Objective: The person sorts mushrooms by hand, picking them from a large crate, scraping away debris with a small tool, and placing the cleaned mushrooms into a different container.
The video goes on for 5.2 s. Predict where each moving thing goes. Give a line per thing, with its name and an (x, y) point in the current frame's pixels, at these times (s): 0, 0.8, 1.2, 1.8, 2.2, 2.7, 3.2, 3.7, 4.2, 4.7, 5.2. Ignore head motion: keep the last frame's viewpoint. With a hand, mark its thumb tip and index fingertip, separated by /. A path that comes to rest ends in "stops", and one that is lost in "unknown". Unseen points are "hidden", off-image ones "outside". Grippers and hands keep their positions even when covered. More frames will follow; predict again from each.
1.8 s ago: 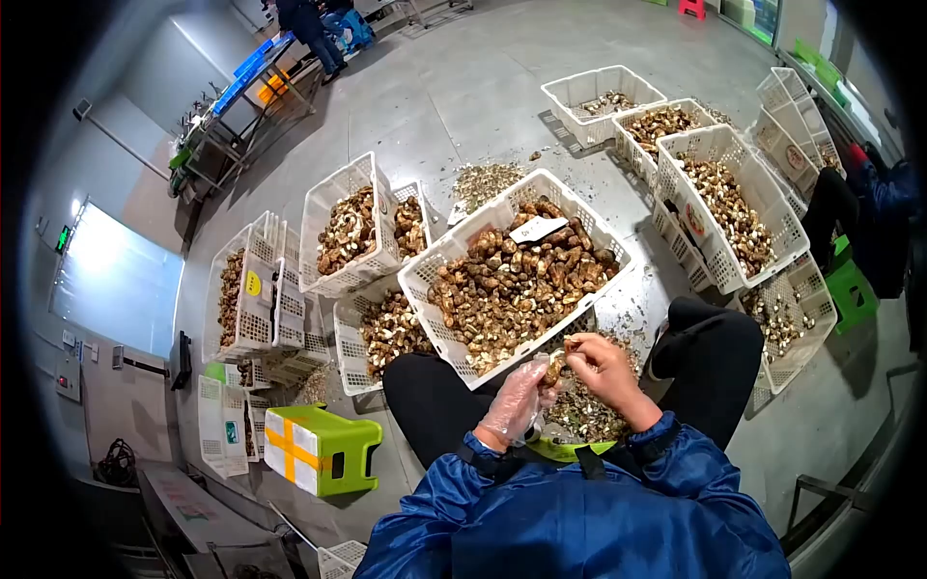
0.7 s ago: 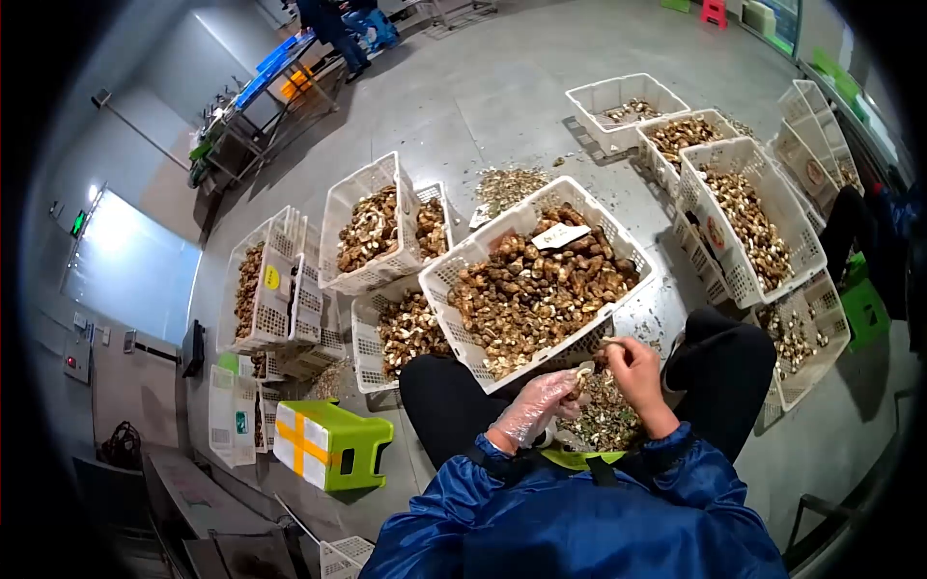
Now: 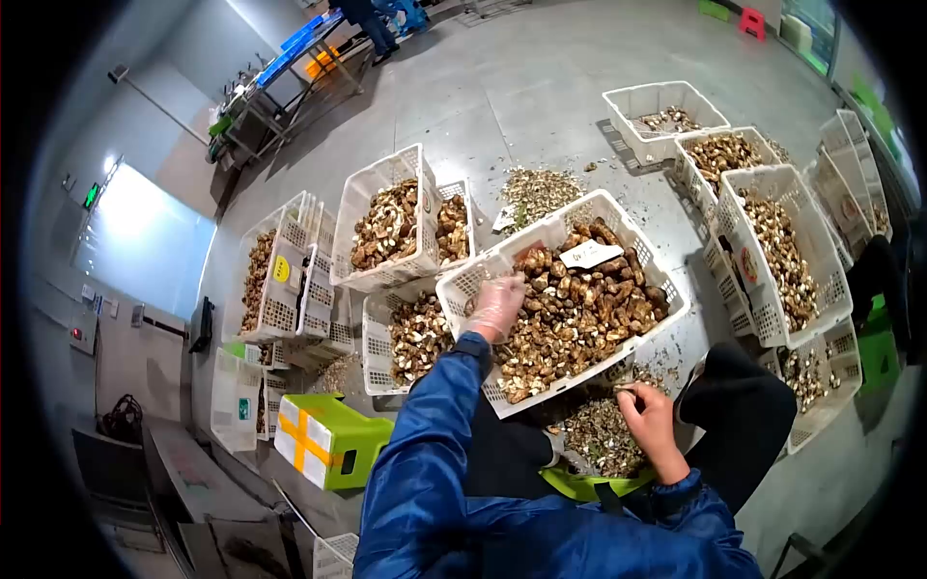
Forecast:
small scraping knife: (621, 386) (617, 381) (609, 402) (617, 405) (620, 404) (610, 408) (612, 408) (612, 408) (611, 412) (615, 411) (620, 407)
brown and white mushroom: hidden (572, 365) (595, 407) (600, 412) (601, 411) (598, 407) (598, 410) stops
left hand: (520, 284)/(519, 283) (567, 366)/(569, 359) (590, 416)/(594, 400) (581, 416)/(587, 406) (587, 419)/(587, 399) (586, 416)/(593, 407) (590, 417)/(598, 409) (592, 425)/(595, 411) (579, 418)/(588, 420) (597, 425)/(599, 413) (581, 419)/(585, 415)
right hand: (623, 396)/(624, 394) (618, 395)/(617, 386) (615, 412)/(613, 401) (620, 414)/(615, 405) (620, 412)/(615, 409) (614, 419)/(611, 412) (613, 416)/(613, 404) (616, 417)/(614, 411) (613, 419)/(610, 413) (617, 421)/(615, 411) (624, 413)/(615, 403)

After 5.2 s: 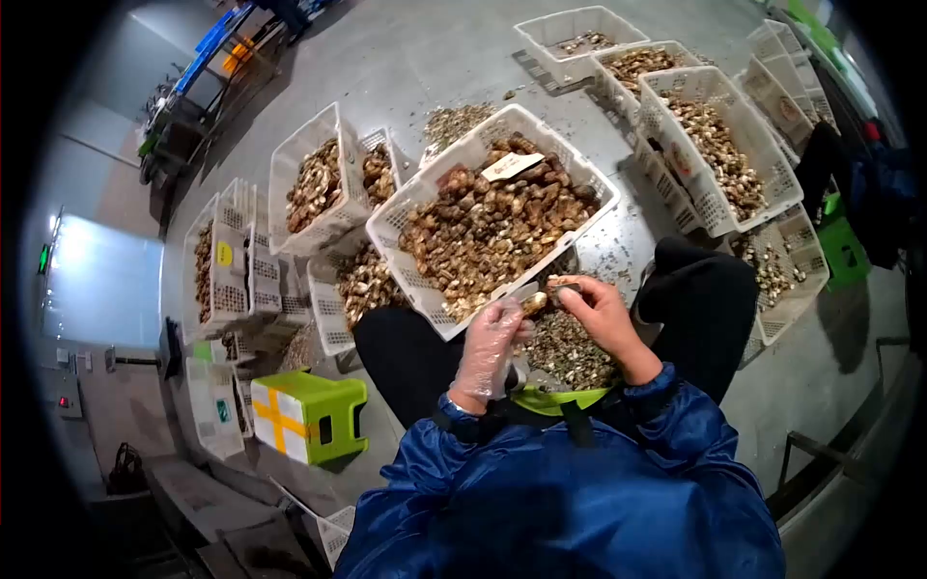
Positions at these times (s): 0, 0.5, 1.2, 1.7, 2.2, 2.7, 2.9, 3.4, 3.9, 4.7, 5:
left hand: (517, 307)/(522, 304) (516, 299)/(523, 301) (507, 296)/(528, 298) (511, 303)/(521, 298) (322, 192)/(338, 187) (435, 238)/(435, 232) (439, 234)/(440, 233) (518, 294)/(513, 274) (528, 306)/(532, 302) (527, 304)/(530, 309) (525, 303)/(530, 310)

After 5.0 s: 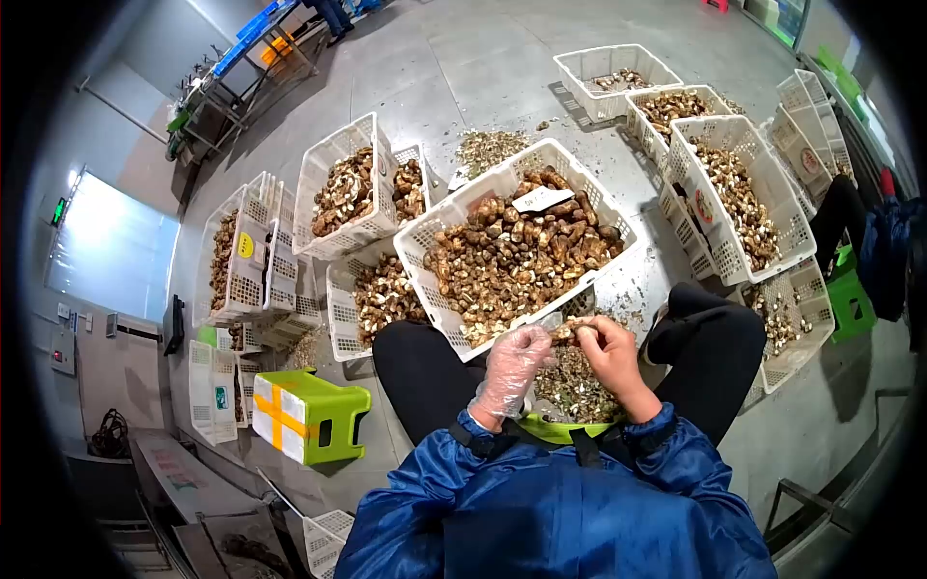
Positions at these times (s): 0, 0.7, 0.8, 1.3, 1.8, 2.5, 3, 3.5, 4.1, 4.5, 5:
small scraping knife: (579, 327) (574, 326) (576, 325) (563, 330) (578, 325) (575, 327) (560, 335) (574, 327) (569, 326) (586, 313) (574, 321)
brown and white mushroom: (562, 334) (557, 334) (558, 334) (548, 334) (559, 336) (556, 338) (549, 342) (552, 341) (549, 340) stops
right hand: (581, 332)/(578, 326) (576, 331)/(575, 329) (578, 329)/(575, 331) (570, 335)/(566, 324) (576, 330)/(573, 327) (580, 331)/(574, 329) (566, 343)/(571, 340) (579, 330)/(575, 330) (572, 335)/(575, 329) (591, 323)/(590, 321) (579, 329)/(577, 324)

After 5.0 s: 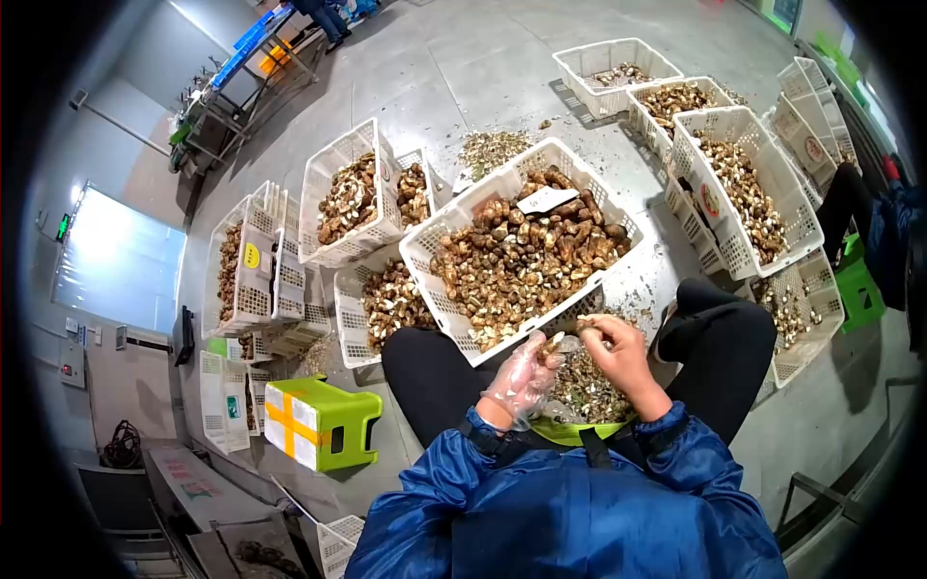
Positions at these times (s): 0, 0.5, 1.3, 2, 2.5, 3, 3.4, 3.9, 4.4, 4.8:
small scraping knife: (582, 324) (584, 323) (587, 319) (578, 316) (571, 320) (582, 319) (579, 331) (576, 335) (570, 337) (564, 347)
brown and white mushroom: (550, 346) (549, 347) (448, 251) hidden hidden hidden hidden hidden hidden hidden
brown and white mushroom: hidden hidden hidden hidden (489, 241) (551, 316) (561, 331) (560, 342) (557, 345) (553, 350)
left hand: (541, 333)/(554, 350) (542, 333)/(553, 345) (447, 262)/(452, 253) (465, 223)/(457, 231) (486, 239)/(479, 229) (551, 320)/(541, 297) (549, 342)/(544, 326) (551, 345)/(548, 352) (549, 344)/(547, 355) (542, 340)/(552, 347)
right hand: (587, 333)/(585, 327) (589, 330)/(589, 328) (590, 327)/(591, 323) (581, 320)/(581, 316) (573, 326)/(575, 322) (585, 328)/(583, 320) (579, 340)/(579, 332) (579, 345)/(579, 338) (574, 349)/(573, 341) (569, 355)/(569, 347)

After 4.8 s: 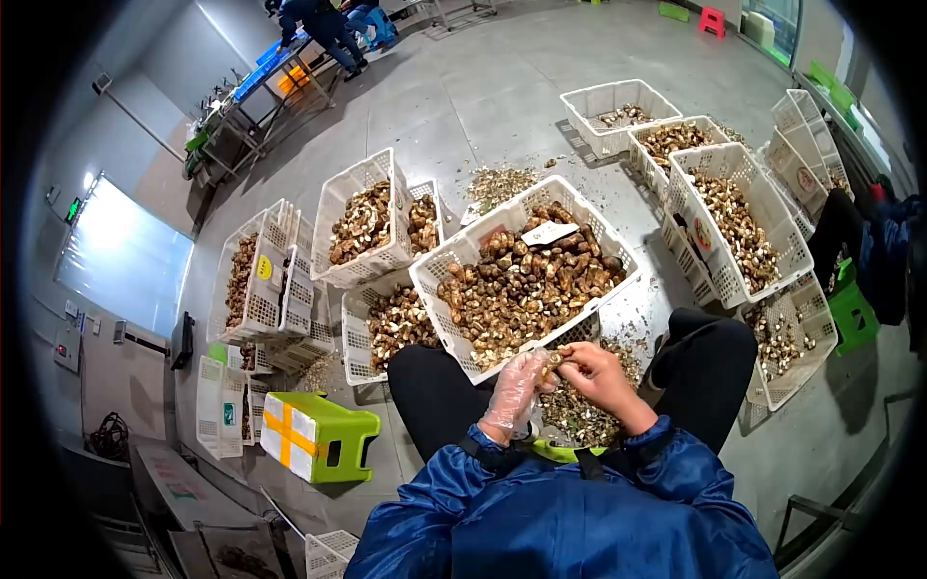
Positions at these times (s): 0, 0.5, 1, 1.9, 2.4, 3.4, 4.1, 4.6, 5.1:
left hand: (540, 354)/(550, 361) (542, 354)/(548, 363) (528, 346)/(547, 354) (529, 343)/(541, 342) (531, 345)/(544, 344) (551, 362)/(556, 366) (543, 357)/(554, 357) (546, 362)/(552, 367) (544, 360)/(556, 356)

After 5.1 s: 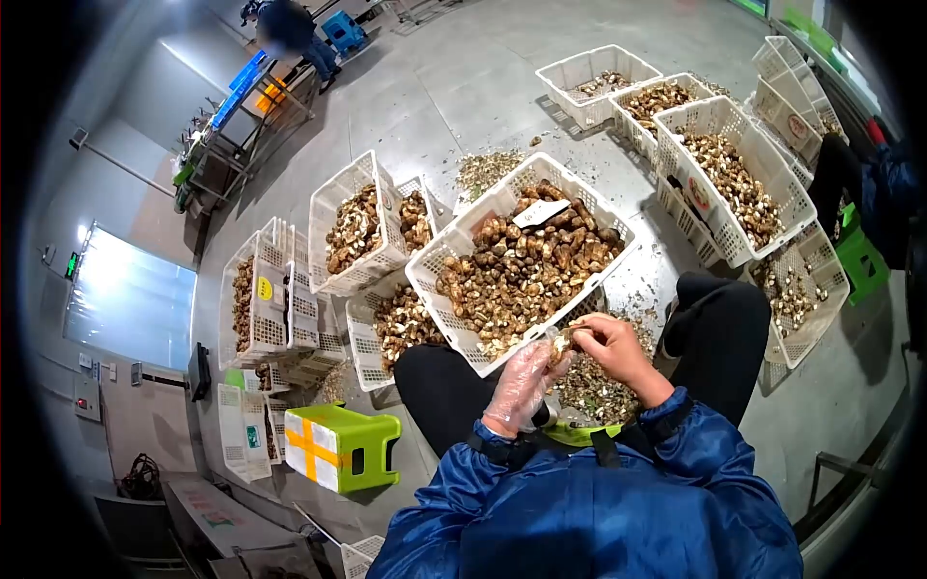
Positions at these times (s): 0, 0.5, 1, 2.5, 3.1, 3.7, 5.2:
left hand: (545, 347)/(557, 341) (544, 346)/(551, 333) (545, 349)/(554, 338) (560, 360)/(557, 343) (562, 361)/(562, 345) (561, 358)/(561, 339) (549, 348)/(552, 333)

